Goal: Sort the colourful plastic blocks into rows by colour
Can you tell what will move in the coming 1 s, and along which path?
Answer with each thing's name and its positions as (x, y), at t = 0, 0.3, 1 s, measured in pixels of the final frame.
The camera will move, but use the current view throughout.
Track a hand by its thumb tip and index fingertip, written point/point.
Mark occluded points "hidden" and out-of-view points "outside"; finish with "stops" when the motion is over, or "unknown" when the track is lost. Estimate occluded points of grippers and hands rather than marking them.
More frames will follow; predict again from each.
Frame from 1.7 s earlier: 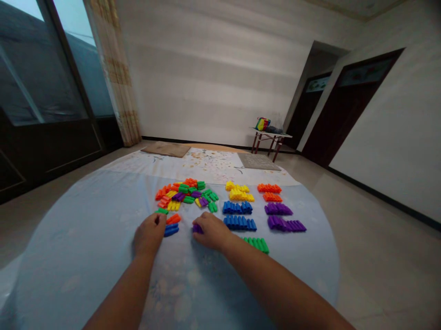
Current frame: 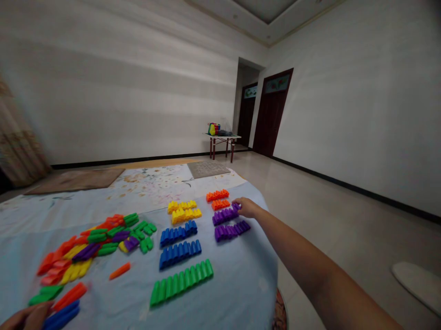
purple block pair: (235, 208) (232, 212) (225, 217)
right hand: (240, 212)/(231, 204) (236, 217)/(227, 212) (158, 235)/(151, 229)

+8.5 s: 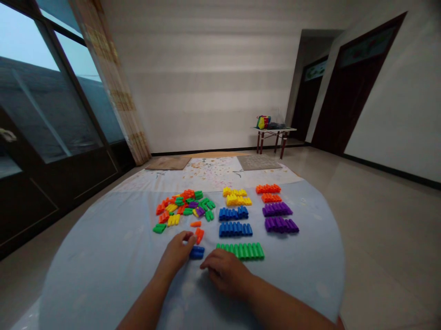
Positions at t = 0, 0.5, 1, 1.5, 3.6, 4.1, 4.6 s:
blue block pair: (197, 252) (194, 251) (193, 258) (248, 222) stops
orange block pair: (199, 236) (199, 236) (199, 236) (199, 236) (264, 187) (276, 187) (276, 188)
right hand: (213, 273)/(201, 270) (188, 262)/(196, 248) (193, 268)/(191, 252) (252, 229)/(242, 216) (264, 193)/(260, 184) (276, 195)/(274, 191) (272, 190)/(268, 187)

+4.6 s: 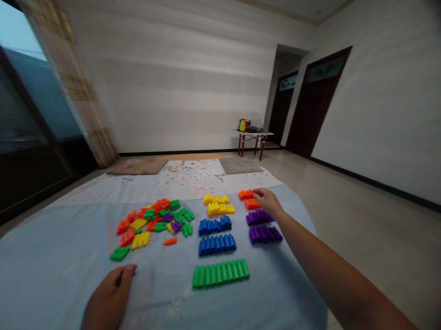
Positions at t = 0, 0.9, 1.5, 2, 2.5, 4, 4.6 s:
bunch of orange blocks: (127, 237) (129, 241) (156, 252) hidden hidden (161, 256) (161, 256)
three yellow blocks: (141, 240) (141, 240) (141, 240) (168, 234) (170, 242) (170, 244) (169, 240)
single orange block: (170, 241) (170, 241) (170, 241) (177, 242) (182, 242) (188, 242) (188, 242)
left hand: (130, 270)/(133, 272) (134, 240)/(133, 233) (160, 253)/(160, 244) (171, 236)/(165, 228) (167, 248)/(170, 236) (169, 250)/(173, 239) (169, 246)/(170, 234)
right hand: (255, 198)/(251, 194) (238, 242)/(233, 239) (234, 251)/(228, 251) (235, 251)/(228, 250) (241, 241)/(234, 239) (237, 242)/(230, 238) (237, 243)/(230, 241)

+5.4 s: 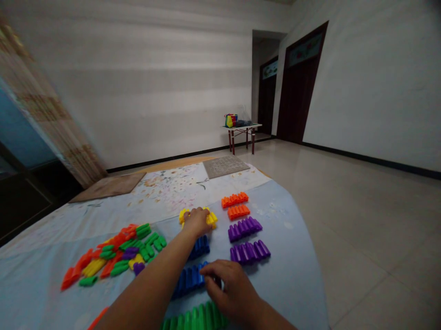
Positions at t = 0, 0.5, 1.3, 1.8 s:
left hand: (211, 226)/(209, 216) (210, 229)/(209, 216) (204, 222)/(200, 212) (142, 268)/(144, 262)

